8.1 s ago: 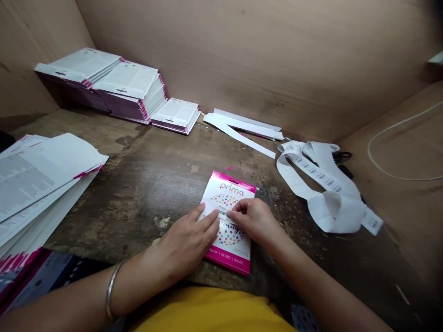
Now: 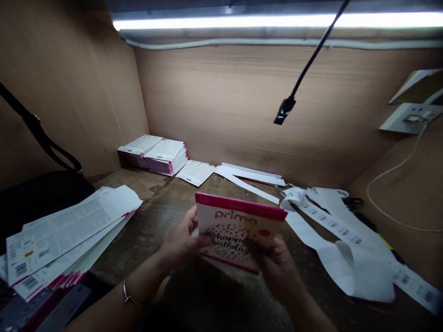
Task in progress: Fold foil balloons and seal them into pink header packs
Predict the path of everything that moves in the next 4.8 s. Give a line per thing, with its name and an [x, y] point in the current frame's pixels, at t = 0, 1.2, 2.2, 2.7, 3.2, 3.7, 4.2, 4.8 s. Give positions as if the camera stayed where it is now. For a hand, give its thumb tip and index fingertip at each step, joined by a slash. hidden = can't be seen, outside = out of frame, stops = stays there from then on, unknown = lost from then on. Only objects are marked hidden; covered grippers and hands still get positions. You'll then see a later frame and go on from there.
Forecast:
bundle of pink header balloon packs: [235, 234] [221, 257] [217, 256] [215, 256] [213, 257] [213, 252] [210, 247] [214, 249]
white paper band strip: [248, 187] [248, 187] [247, 191] [248, 253] [238, 255] [246, 254] [250, 248] [252, 248]
left hand: [213, 236]/[208, 210] [218, 245]/[222, 240] unknown
right hand: [245, 240]/[237, 236] [232, 242]/[223, 242] [231, 175]/[233, 175] [244, 234]/[251, 244] [232, 242]/[240, 252] [240, 254]/[237, 236] [222, 283]/[222, 254] [223, 274]/[233, 242]

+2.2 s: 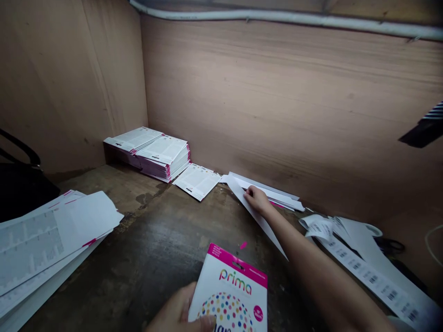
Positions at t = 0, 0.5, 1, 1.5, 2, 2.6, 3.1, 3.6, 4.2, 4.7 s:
bundle of pink header balloon packs: outside outside outside outside [214, 330] outside outside outside outside outside
white paper band strip: [258, 214] outside outside outside outside outside outside [256, 325] [239, 322] [241, 321]
right hand: [242, 192]/[243, 192] [279, 331]/outside outside outside/[262, 324] outside outside outside outside/[273, 307] outside/[252, 314] outside/[250, 320]

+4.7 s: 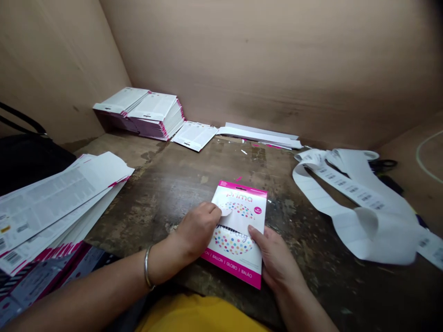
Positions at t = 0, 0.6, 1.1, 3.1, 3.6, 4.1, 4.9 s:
bundle of pink header balloon packs: [235, 231] [232, 226] [229, 224] [237, 210] [237, 210] [230, 225] [233, 226]
white paper band strip: [237, 221] [228, 220] [226, 219] [236, 219] [236, 219] [232, 224] [232, 223]
small white barcode sticker: hidden hidden hidden hidden hidden outside [231, 218]
right hand: [243, 224]/[241, 216] [225, 255]/[227, 223] [209, 244]/[205, 225] unknown

